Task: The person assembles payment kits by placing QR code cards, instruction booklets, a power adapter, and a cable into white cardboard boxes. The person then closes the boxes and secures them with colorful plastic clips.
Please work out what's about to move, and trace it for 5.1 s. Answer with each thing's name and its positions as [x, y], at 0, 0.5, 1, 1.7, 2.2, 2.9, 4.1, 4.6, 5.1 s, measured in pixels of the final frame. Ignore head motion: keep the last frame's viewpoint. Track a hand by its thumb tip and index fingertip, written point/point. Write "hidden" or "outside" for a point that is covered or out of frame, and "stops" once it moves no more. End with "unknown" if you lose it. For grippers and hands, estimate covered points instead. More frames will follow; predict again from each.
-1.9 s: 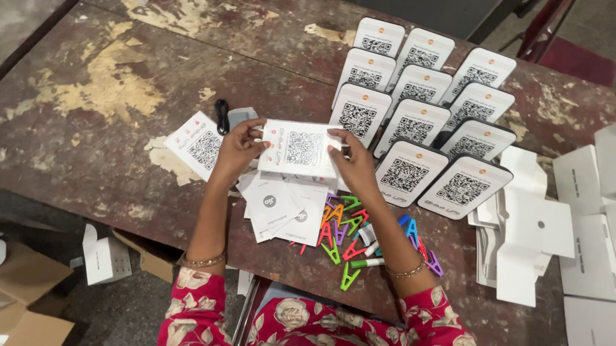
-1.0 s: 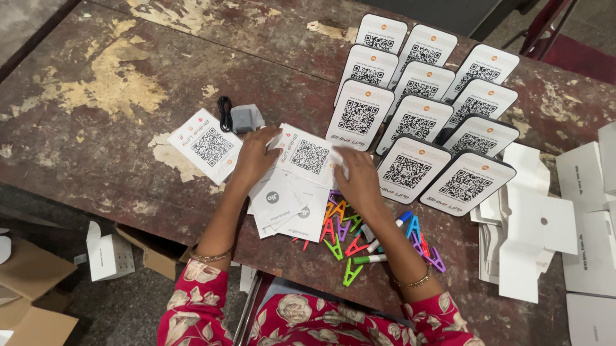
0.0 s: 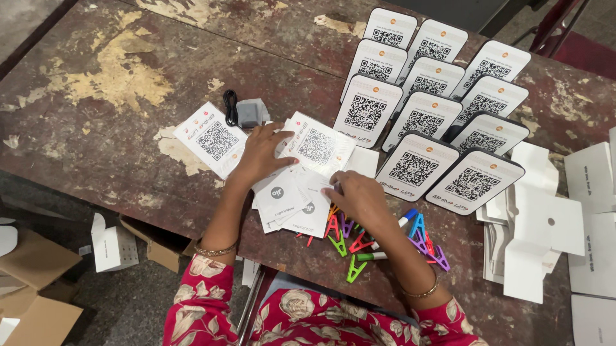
BHIM UPI QR code card: [214, 139] [214, 139] [214, 139] [214, 139] [214, 139] [214, 139] [219, 140] [217, 142] [235, 121]
white Jio instruction booklet: [279, 197] [277, 199] [271, 210] stops
white Jio instruction booklet: [310, 211] [302, 226] [299, 240] [302, 231] stops
left hand: [295, 163]/[291, 134] [295, 161]/[292, 134] [295, 161]/[289, 133] [285, 145]/[281, 129] [273, 136]/[273, 127] [274, 142]/[270, 130] [229, 142]/[190, 115] [204, 127]/[182, 112] [191, 108]/[190, 101]
right hand: [325, 191]/[335, 186] [288, 211]/[290, 175] [286, 232]/[283, 196] [325, 190]/[323, 161] [328, 179]/[338, 150] [323, 192]/[354, 137] [326, 184]/[333, 155] [326, 185]/[332, 156] [328, 179]/[331, 153]

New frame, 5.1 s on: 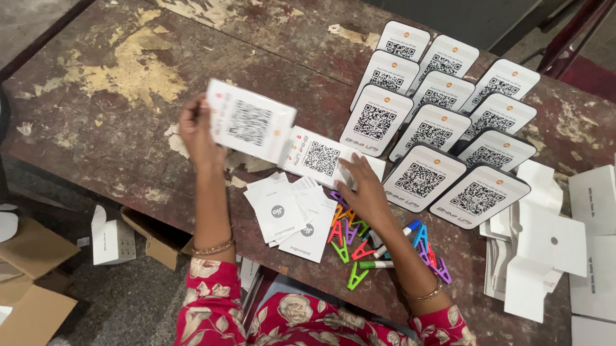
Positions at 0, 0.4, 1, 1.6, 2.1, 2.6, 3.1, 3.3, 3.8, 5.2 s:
BHIM UPI QR code card: [249, 121] [311, 143] [322, 150] [322, 156] [322, 157] [323, 158] [324, 157] [326, 156] [325, 157] [321, 146]
white Jio instruction booklet: [278, 210] [278, 210] [278, 210] [278, 210] [278, 210] [278, 210] [278, 210] [278, 210] [278, 210] [338, 168]
left hand: [206, 106]/[206, 99] [279, 121]/[281, 113] [296, 140]/[288, 121] [297, 148]/[290, 127] [298, 150]/[291, 129] [298, 151]/[293, 133] [294, 145]/[293, 136] [295, 146]/[294, 134] [297, 149]/[295, 135] [317, 172]/[321, 136]
right hand: [336, 184]/[340, 158] [351, 168]/[353, 148] [353, 170]/[358, 150] [347, 181]/[352, 159] [324, 197]/[324, 187] [333, 189]/[350, 154] [336, 185]/[347, 152] [337, 191]/[335, 179] [315, 205]/[321, 178] [369, 161]/[364, 151]

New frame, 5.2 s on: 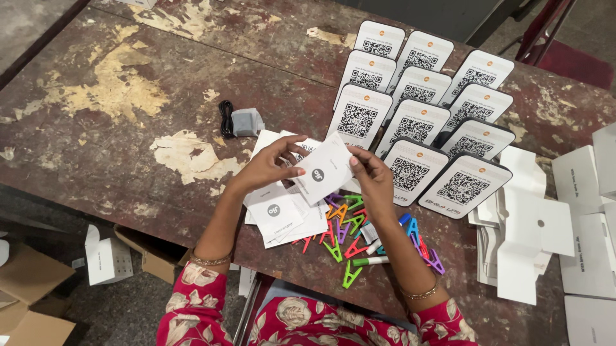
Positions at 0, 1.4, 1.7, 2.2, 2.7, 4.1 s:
white Jio instruction booklet: [322, 169] [309, 164] [307, 158] [306, 157] [309, 159] [286, 140]
white Jio instruction booklet: [274, 212] [274, 212] [274, 212] [274, 212] [276, 210] [317, 153]
left hand: [303, 174]/[304, 139] [289, 148]/[288, 134] [284, 146]/[284, 138] [283, 152]/[283, 140] [279, 150]/[278, 139] [299, 167]/[305, 158]
right hand: [352, 159]/[347, 150] [340, 166]/[342, 155] [334, 171]/[337, 153] [333, 177]/[334, 159] [278, 209]/[287, 176] [332, 158]/[341, 148]

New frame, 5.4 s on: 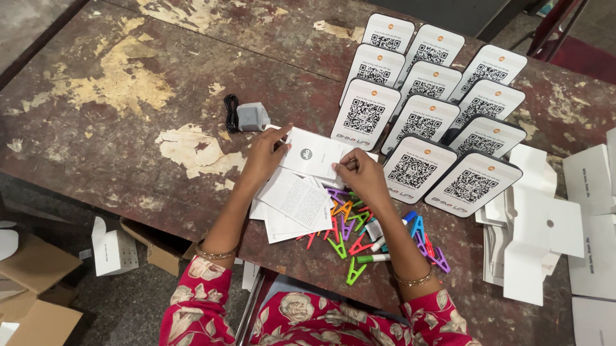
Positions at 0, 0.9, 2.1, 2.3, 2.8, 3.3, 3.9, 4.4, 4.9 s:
white Jio instruction booklet: [294, 198] [293, 197] [315, 152] [315, 154] [314, 153] [317, 154] hidden hidden hidden
white Jio instruction booklet: [293, 228] [293, 228] [293, 228] [293, 228] [293, 228] [293, 208] [321, 158] [319, 148] [315, 153]
left hand: [289, 146]/[291, 124] [288, 146]/[289, 126] [294, 148]/[288, 131] [293, 151]/[288, 132] [291, 152]/[288, 134] [292, 153]/[289, 136] [295, 146]/[298, 139] [296, 149]/[291, 135] [293, 148]/[288, 135]
right hand: [335, 167]/[345, 167] [311, 202]/[320, 182] [338, 164]/[340, 146] [336, 167]/[340, 148] [332, 170]/[337, 146] [312, 214]/[315, 188] [342, 153]/[346, 151] [343, 158]/[348, 133] [337, 165]/[345, 142]

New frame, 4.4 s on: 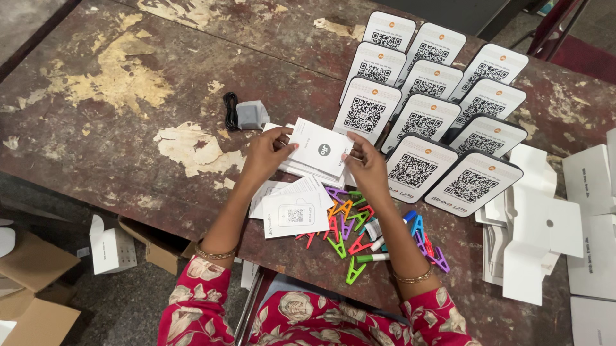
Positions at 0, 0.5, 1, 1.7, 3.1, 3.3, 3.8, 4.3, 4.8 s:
white Jio instruction booklet: [295, 214] [295, 214] [295, 214] [297, 210] [322, 142] [323, 141] [315, 149] stops
left hand: [295, 147]/[291, 134] [292, 147]/[287, 134] [300, 158]/[288, 138] [301, 169]/[291, 139] [297, 142]/[302, 136] [294, 140]/[297, 131] [291, 145]/[287, 124] stops
right hand: [343, 156]/[348, 131] [337, 164]/[344, 140] [327, 173]/[332, 153] [313, 211]/[312, 189] [344, 151]/[353, 129] [347, 149]/[352, 132] [338, 162]/[349, 138] [339, 166]/[346, 148] [334, 169]/[334, 155]

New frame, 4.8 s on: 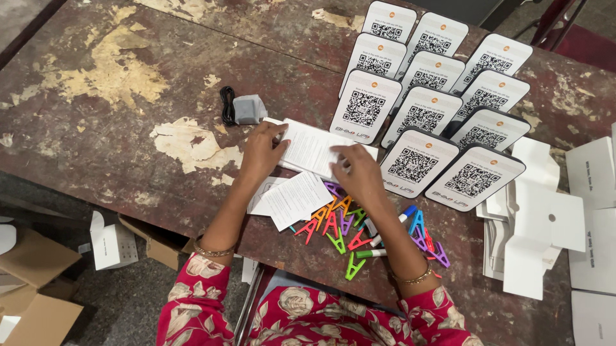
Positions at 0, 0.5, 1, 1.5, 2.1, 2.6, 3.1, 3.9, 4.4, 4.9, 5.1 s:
white Jio instruction booklet: [312, 150] [313, 151] [314, 149] [317, 150] [296, 158] [296, 158] [296, 158] hidden hidden hidden hidden
white Jio instruction booklet: [296, 200] [296, 200] [296, 200] [293, 201] [325, 138] [318, 157] [320, 144] [312, 151] stops
white Jio instruction booklet: [259, 198] [259, 198] [259, 198] [259, 198] [259, 198] [259, 198] [259, 198] [259, 198] [259, 198] [275, 198] [275, 195]
left hand: [287, 142]/[285, 126] [288, 143]/[286, 128] [287, 141]/[286, 129] [287, 139]/[288, 127] [295, 141]/[301, 129] [301, 148]/[309, 133] [291, 139]/[291, 131] [288, 152]/[283, 136] [288, 151]/[283, 136] [283, 141]/[281, 130] [284, 138]/[283, 130]
right hand: [333, 165]/[333, 151] [322, 187]/[323, 159] [324, 184]/[322, 159] [313, 218]/[298, 197] [345, 145]/[339, 138] [343, 150]/[349, 132] [341, 152]/[346, 133] [338, 160]/[344, 138] [338, 163]/[342, 142] [300, 228]/[287, 195] [301, 211]/[293, 200]

